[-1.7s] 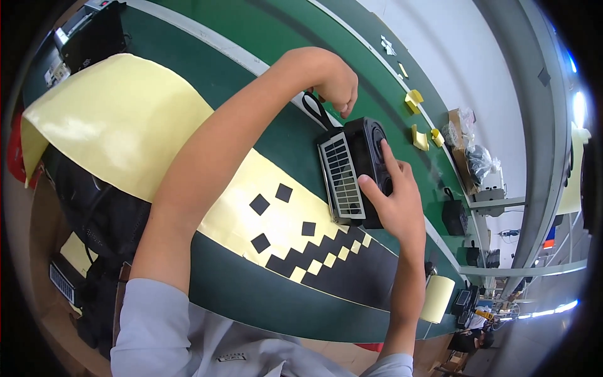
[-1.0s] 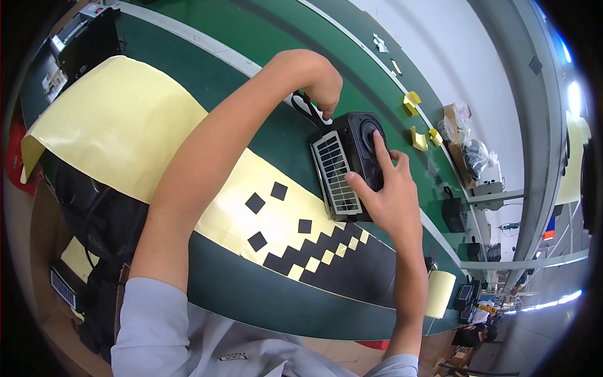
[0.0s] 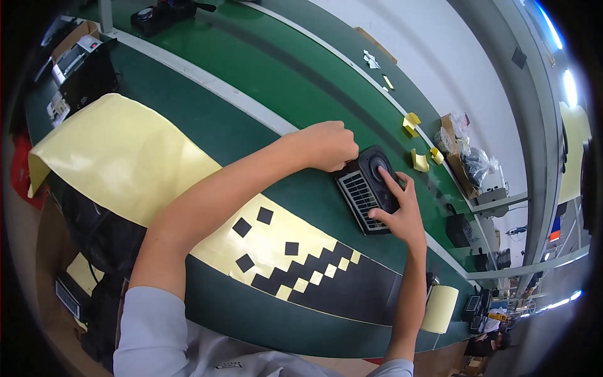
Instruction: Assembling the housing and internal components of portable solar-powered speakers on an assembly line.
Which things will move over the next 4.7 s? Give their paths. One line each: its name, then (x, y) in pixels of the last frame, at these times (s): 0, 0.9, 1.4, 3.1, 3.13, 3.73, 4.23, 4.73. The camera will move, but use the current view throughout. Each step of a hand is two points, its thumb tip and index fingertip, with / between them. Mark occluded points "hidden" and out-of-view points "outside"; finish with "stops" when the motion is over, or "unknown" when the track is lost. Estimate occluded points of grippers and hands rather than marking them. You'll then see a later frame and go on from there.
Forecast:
black solar speaker with strap: (369, 188) (382, 195) (398, 205) (428, 194) (428, 195) (390, 199) (385, 123) (391, 135)
left hand: (339, 162)/(335, 159) (371, 149)/(362, 150) (368, 155)/(350, 155) (356, 208)/(373, 160) (356, 208)/(373, 160) (365, 200)/(379, 171) (343, 151)/(365, 128) (334, 150)/(351, 130)
right hand: (365, 216)/(383, 169) (349, 226)/(364, 184) (399, 187)/(397, 181) (363, 213)/(396, 193) (363, 213)/(395, 194) (371, 220)/(379, 175) (377, 146)/(391, 109) (372, 160)/(384, 131)

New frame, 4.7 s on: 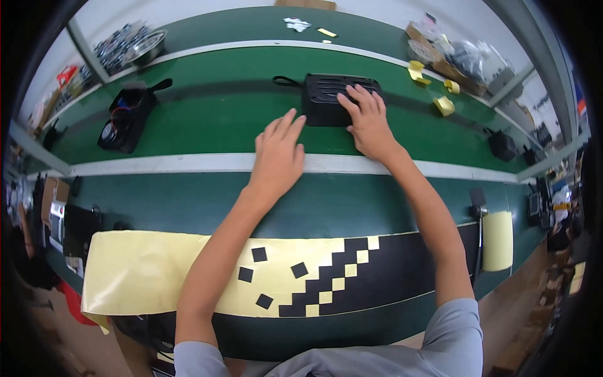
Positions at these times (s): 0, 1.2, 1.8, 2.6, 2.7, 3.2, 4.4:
black solar speaker with strap: (339, 100) (359, 128) stops
small black foam square: (245, 274) (245, 274) (245, 274) (245, 274) (245, 274) (245, 274) (264, 271)
left hand: (299, 148)/(302, 118) (27, 174)/(38, 106) (62, 272)/(53, 154) (64, 97)/(62, 80) (71, 94)/(73, 76) (54, 100)/(64, 77) unknown
right hand: (350, 126)/(340, 93) (314, 223)/(308, 210) (321, 219)/(313, 206) (329, 213)/(317, 202) (329, 213)/(316, 203) (324, 217)/(310, 206) (270, 268)/(264, 266)

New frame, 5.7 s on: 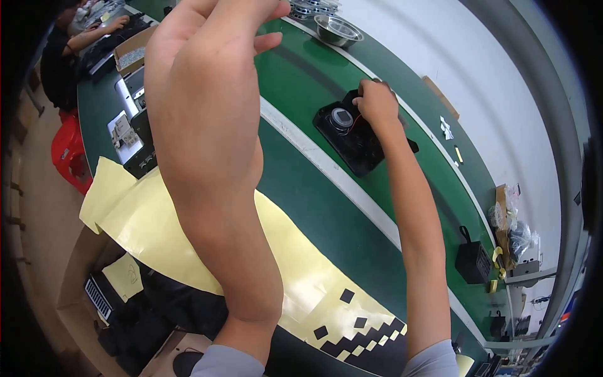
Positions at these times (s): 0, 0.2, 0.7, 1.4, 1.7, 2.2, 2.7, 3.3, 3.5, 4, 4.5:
black speaker housing with solar panel and strap: (384, 123) (382, 127) (390, 132) (395, 246) (428, 267) (473, 303) (473, 303) (473, 303) (431, 283) (396, 260) (424, 283)
black speaker front panel with driver: (350, 139) (354, 141) (364, 147) (406, 262) (416, 267) (421, 268) (405, 250) (426, 256) (423, 256) (431, 256) (444, 261)
small black foam square: (341, 117) (341, 117) (357, 126) (381, 187) (391, 218) (403, 271) (403, 271) (420, 271) (425, 270) (433, 274) (445, 289)
left hand: outside outside (212, 11)/outside (389, 4)/(415, 5) (496, 117)/(483, 108) (414, 253)/(412, 250) (379, 286)/(376, 286) (428, 287)/(426, 277) (417, 228)/(419, 213) (374, 213)/(382, 187) (402, 220)/(407, 228)
right hand: (356, 104)/(365, 90) (358, 123)/(362, 112) (372, 131)/(371, 121) (388, 257)/(385, 254) (395, 267)/(389, 261) (424, 258)/(420, 256) (417, 257)/(411, 257) (443, 255)/(426, 246) (437, 256)/(425, 249) (444, 257)/(434, 250) (460, 269)/(451, 249)

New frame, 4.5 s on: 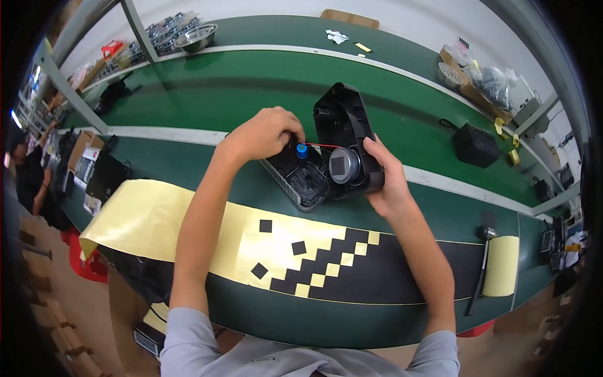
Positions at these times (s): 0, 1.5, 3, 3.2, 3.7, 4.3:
black speaker housing with solar panel and strap: (298, 173) (277, 174) (261, 179) (273, 175) (307, 174) (314, 168)
black speaker front panel with driver: (347, 141) (310, 139) (316, 137) (333, 133) (355, 138) (357, 137)
left hand: (284, 136)/(298, 139) (285, 130)/(285, 123) (277, 130)/(284, 123) (287, 134)/(292, 126) (310, 136)/(309, 130) (313, 142)/(313, 136)
right hand: (368, 137)/(351, 126) (306, 159)/(308, 119) (318, 172)/(311, 125) (334, 173)/(326, 124) (356, 181)/(352, 130) (363, 178)/(353, 126)

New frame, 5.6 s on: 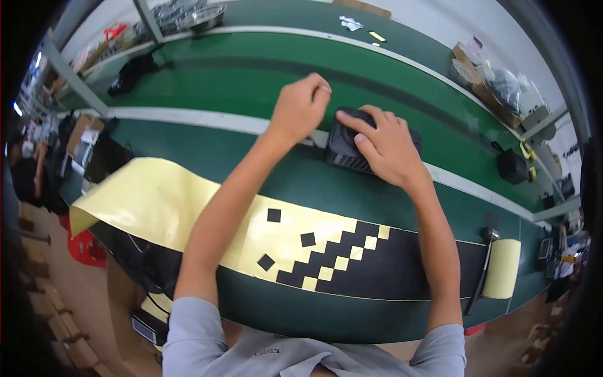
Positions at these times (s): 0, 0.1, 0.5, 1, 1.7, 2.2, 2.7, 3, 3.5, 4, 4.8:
black speaker housing with solar panel and strap: (351, 156) (348, 165) (370, 172) (364, 168) (374, 172) (387, 168) (390, 171) (390, 173) (382, 170) (357, 178) (366, 187)
black speaker front panel with driver: (363, 132) (361, 149) (376, 157) (371, 145) (377, 164) (382, 197) (380, 197) (380, 201) (378, 202) (351, 154) (367, 163)
left hand: (327, 91)/(325, 95) (350, 102)/(343, 109) (368, 120)/(351, 132) (362, 109)/(339, 127) (368, 144)/(351, 139) (375, 183)/(365, 133) (373, 194)/(371, 138) (371, 198)/(374, 142) (369, 192)/(372, 141) (338, 126)/(339, 134) (353, 129)/(343, 143)
right hand: (358, 137)/(347, 115) (369, 134)/(358, 121) (405, 130)/(398, 123) (400, 122)/(392, 133) (390, 147)/(387, 139) (383, 199)/(384, 149) (406, 213)/(414, 158) (400, 211)/(416, 161) (378, 202)/(393, 154) (364, 131)/(375, 141) (371, 127)/(376, 126)

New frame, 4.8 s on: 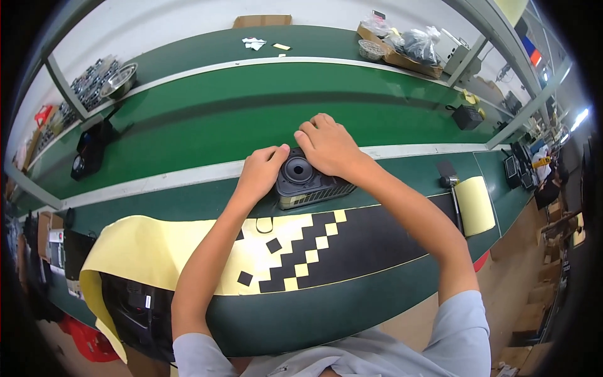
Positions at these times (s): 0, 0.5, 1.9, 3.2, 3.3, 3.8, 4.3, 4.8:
black speaker housing with solar panel and strap: (316, 191) (317, 193) (333, 174) (314, 207) (317, 197) (303, 95) (314, 101) (332, 102)
black speaker front panel with driver: (309, 170) (322, 186) (334, 180) (337, 201) (335, 191) (306, 110) (315, 117) (331, 119)
left hand: (285, 145)/(281, 161) (301, 164)/(300, 168) (300, 165)/(281, 147) (311, 170)/(305, 143) (302, 150)/(294, 130) (156, 90)/(172, 82) (164, 93)/(179, 85) (195, 188)/(186, 193)
right hand: (300, 137)/(306, 133) (337, 169)/(342, 147) (370, 170)/(367, 148) (351, 203)/(317, 170) (348, 194)/(319, 162) (322, 113)/(316, 77) (333, 123)/(329, 97) (287, 196)/(294, 192)

